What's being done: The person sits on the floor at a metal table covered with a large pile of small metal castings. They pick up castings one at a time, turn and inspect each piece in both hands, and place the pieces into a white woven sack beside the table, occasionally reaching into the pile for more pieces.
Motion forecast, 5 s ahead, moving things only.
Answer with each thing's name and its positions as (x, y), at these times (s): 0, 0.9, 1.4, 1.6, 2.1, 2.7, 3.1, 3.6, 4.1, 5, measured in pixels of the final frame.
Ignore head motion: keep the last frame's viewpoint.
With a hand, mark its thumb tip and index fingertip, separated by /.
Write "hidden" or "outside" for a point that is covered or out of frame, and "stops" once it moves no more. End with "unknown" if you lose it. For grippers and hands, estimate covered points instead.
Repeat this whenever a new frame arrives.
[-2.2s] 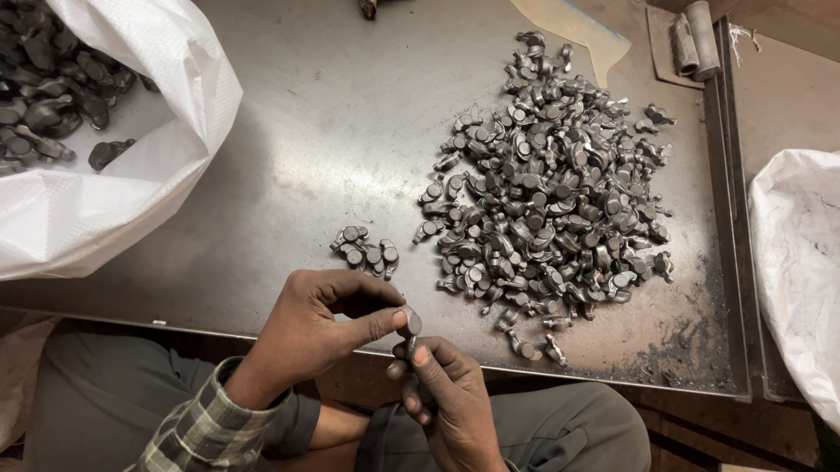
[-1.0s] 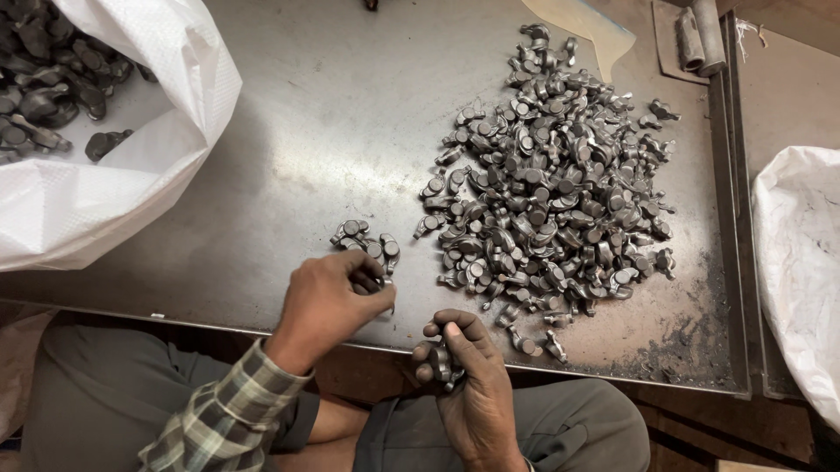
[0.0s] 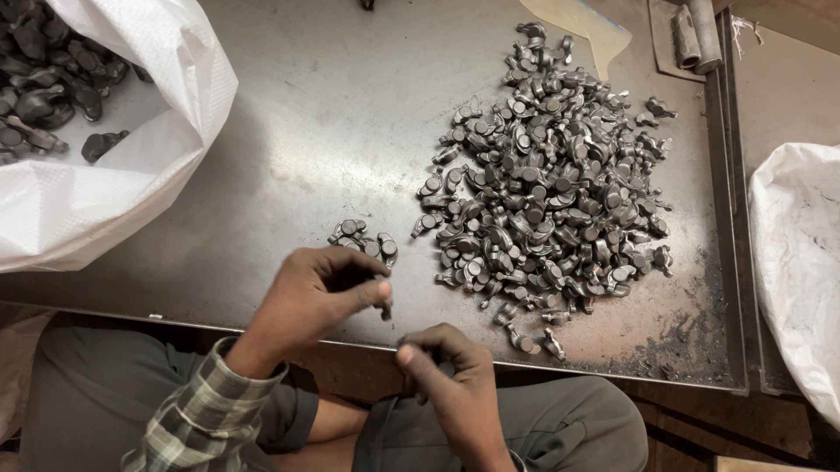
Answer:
handful of metal castings: (423, 374) (421, 377) (421, 378) (421, 378) (557, 378) (711, 377) (504, 400) (411, 383) (428, 402) (438, 411)
small metal casting: (385, 299) (404, 338) (399, 320) (399, 320) (392, 324) (779, 287) hidden hidden hidden hidden
small metal casting: (349, 228) (349, 228) (349, 228) (349, 228) (349, 228) (349, 228) (337, 262) (379, 341) (410, 377) (410, 376)
left hand: (384, 291)/(387, 280) (389, 341)/(386, 324) (377, 326)/(391, 311) (378, 326)/(391, 309) (357, 333)/(367, 308) (346, 273)/(335, 234) (335, 259)/(324, 245) (374, 337)/(363, 323) (385, 377)/(382, 363) (378, 387)/(384, 370)
right hand: (402, 353)/(401, 351) (437, 329)/(410, 351) (426, 337)/(408, 345) (426, 335)/(407, 345) (412, 335)/(406, 350) (783, 357)/(728, 349) (517, 353)/(501, 355) (426, 337)/(397, 351) (445, 347)/(418, 363) (435, 369)/(426, 349)

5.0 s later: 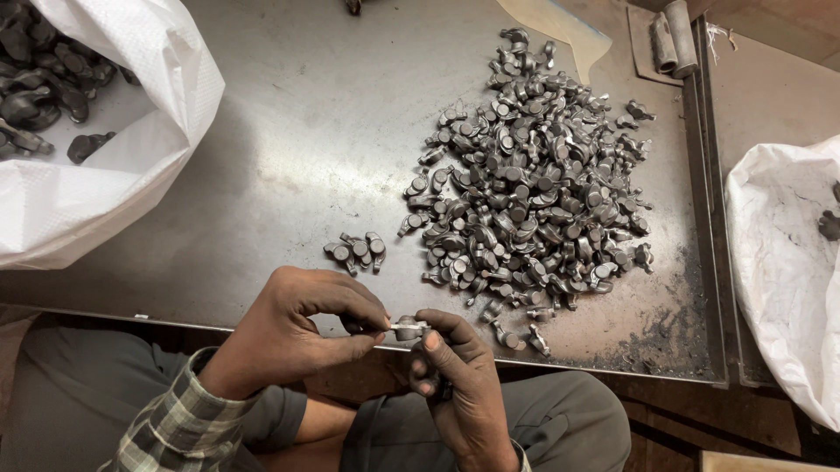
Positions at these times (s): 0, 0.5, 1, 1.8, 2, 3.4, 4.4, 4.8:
handful of metal castings: (436, 378) (437, 378) (412, 367) (393, 376) (388, 379) (399, 368) (394, 381) (395, 378)
small metal casting: (340, 253) (340, 253) (340, 253) (341, 276) (367, 302) (394, 336) hidden hidden
small metal casting: (358, 248) (358, 248) (358, 248) (358, 248) (358, 248) (358, 248) (387, 304) (393, 327)
left hand: (374, 345)/(380, 327) (372, 348)/(372, 336) (366, 308)/(377, 298) (326, 277)/(338, 256) (349, 303)/(362, 284) (352, 359)/(375, 351) (371, 308)/(374, 291) (374, 338)/(387, 311)
right hand: (432, 335)/(423, 318) (432, 337)/(425, 313) (435, 330)/(409, 324) (405, 334)/(385, 343) (408, 330)/(379, 346) (419, 335)/(395, 326) (424, 330)/(388, 348) (420, 331)/(383, 334)

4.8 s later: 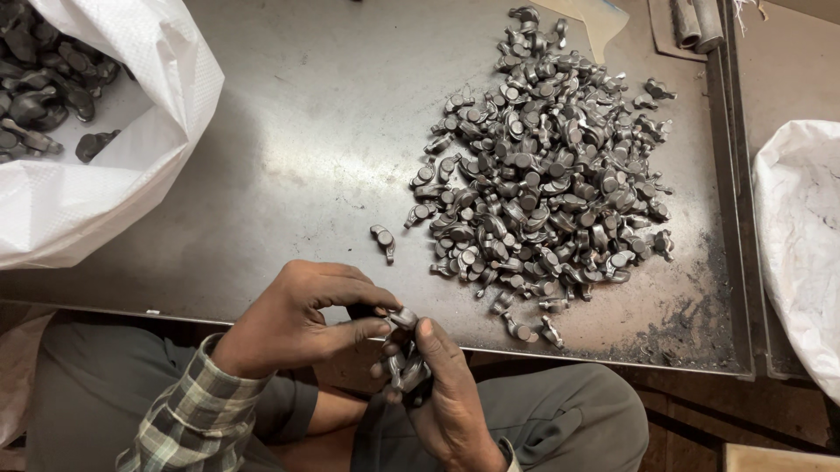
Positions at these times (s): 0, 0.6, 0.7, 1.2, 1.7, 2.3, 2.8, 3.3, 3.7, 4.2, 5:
handful of metal castings: (406, 368) (411, 367) (411, 366) (410, 367) (409, 369) (416, 373) (404, 375) (409, 364) (414, 366) (426, 367) (452, 387)
small metal casting: (402, 319) (405, 319) (404, 321) (406, 323) (407, 330) (416, 350) hidden hidden hidden hidden hidden
small metal casting: (385, 239) (385, 239) (385, 239) (385, 239) (385, 239) (385, 239) (381, 248) (403, 311) (408, 321) (417, 323) hidden
left hand: (383, 331)/(395, 304) (382, 326)/(389, 300) (380, 326)/(388, 304) (387, 326)/(387, 311) (388, 346)/(386, 333) (400, 356)/(402, 342) (373, 258)/(365, 239) (390, 319)/(390, 296) (395, 324)/(394, 306) (398, 338)/(404, 304) (534, 314)/(547, 275)
right hand: (430, 322)/(393, 325) (419, 333)/(407, 312) (420, 333)/(404, 316) (432, 323)/(399, 330) (435, 325)/(401, 328) (438, 333)/(410, 340) (420, 324)/(400, 344) (443, 318)/(406, 338) (438, 326)/(413, 332) (432, 334)/(425, 323) (491, 346)/(463, 368)

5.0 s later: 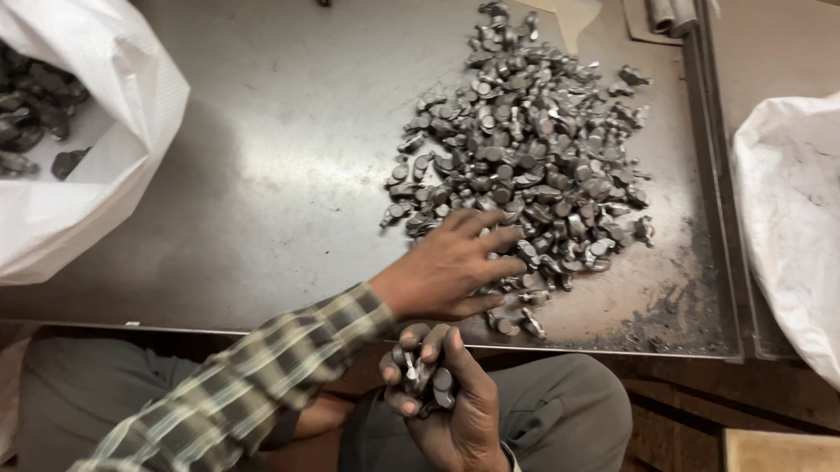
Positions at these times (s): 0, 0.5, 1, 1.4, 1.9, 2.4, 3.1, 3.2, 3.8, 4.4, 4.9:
handful of metal castings: (423, 375) (411, 401) (384, 424) (373, 424) (371, 425) (372, 423) (361, 436) (362, 436) (369, 435) (369, 431) (349, 437)
small cluster of metal castings: (488, 236) (412, 247) (364, 263) (346, 265) stops
small metal casting: hidden hidden hidden (318, 282) (318, 279) (315, 326) (342, 393) (339, 393) (339, 396) (343, 394) hidden
left hand: (506, 300)/(517, 261) (449, 290)/(449, 274) (353, 261)/(346, 234) (320, 293)/(296, 279) (315, 290)/(303, 271) (302, 334)/(298, 321) (322, 415)/(326, 382) (321, 412)/(320, 379) (314, 415)/(313, 385) (307, 438)/(320, 426) (338, 308)/(321, 286)
right hand: (460, 333)/(432, 356) (436, 355)/(413, 374) (370, 396)/(362, 387) (376, 373)/(366, 396) (373, 373)/(364, 394) (389, 359)/(365, 394) (375, 372)/(347, 404) (375, 378)/(344, 401) (366, 397)/(352, 384) (375, 391)/(352, 368) (347, 403)/(331, 383)

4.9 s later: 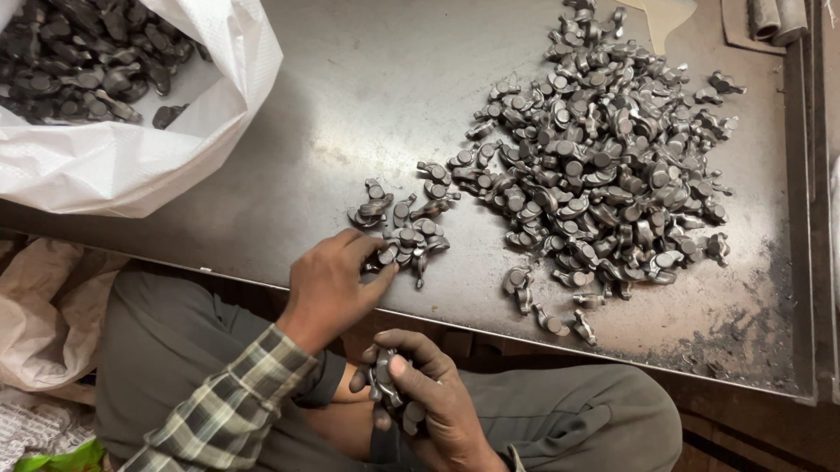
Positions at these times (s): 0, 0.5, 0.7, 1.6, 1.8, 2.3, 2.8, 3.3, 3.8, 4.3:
handful of metal castings: (392, 389) (392, 386) (391, 388) (398, 382) (400, 379) (406, 377) (406, 376) (408, 380) (402, 390) (412, 389)
small metal casting: (385, 256) (370, 280) (382, 302) (383, 315) (385, 319) hidden hidden hidden hidden hidden
small metal casting: hidden (407, 234) (407, 234) (407, 234) (407, 234) (407, 234) (398, 239) (404, 321) (397, 340) (394, 344)
left hand: (392, 269)/(379, 246) (364, 284)/(369, 274) (367, 305)/(379, 295) (369, 318)/(381, 296) (365, 328)/(384, 305) (383, 250)/(381, 227) (384, 242)/(381, 227) (383, 322)/(386, 300) (374, 344)/(381, 323) (371, 351)/(378, 326)
right hand: (395, 356)/(379, 337) (409, 333)/(377, 342) (410, 331)/(373, 345) (403, 338)/(387, 329) (416, 335)/(392, 326) (414, 364)/(400, 332) (426, 326)/(398, 334) (438, 326)/(397, 337) (421, 336)/(377, 343) (416, 347)/(398, 328)

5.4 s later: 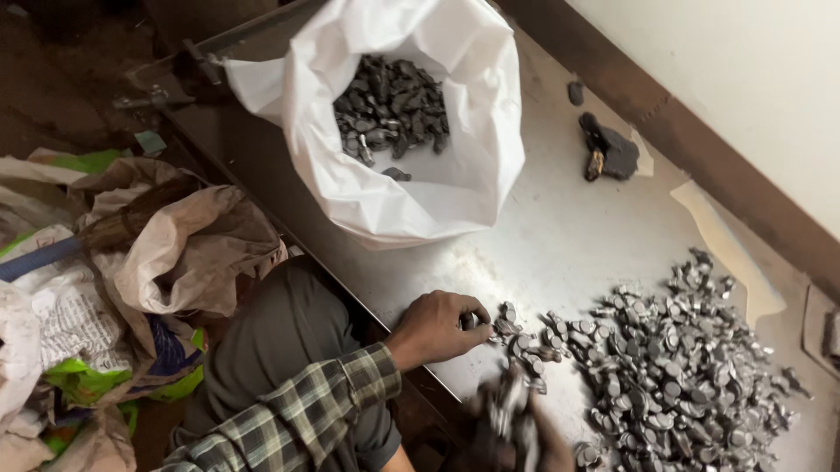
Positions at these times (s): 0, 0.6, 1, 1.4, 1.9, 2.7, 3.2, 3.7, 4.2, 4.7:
small metal casting: (469, 320) (452, 315) (449, 336) (457, 355) (491, 449) (485, 444) (487, 451) (488, 456) stops
left hand: (495, 332)/(487, 320) (479, 319)/(473, 311) (469, 342)/(466, 334) (474, 368)/(471, 358) (483, 450)/(493, 431) (474, 444)/(477, 426) (479, 439)/(468, 434) (474, 455)/(476, 440) (478, 466)/(472, 451) outside/(470, 471)
right hand: (543, 367)/(504, 339) (590, 342)/(587, 303) (483, 430)/(507, 437) (501, 429)/(510, 432) (492, 468)/(502, 460) outside/(497, 458) (501, 471)/(497, 457) (508, 470)/(498, 460) (511, 466)/(493, 463) (516, 468)/(493, 452)

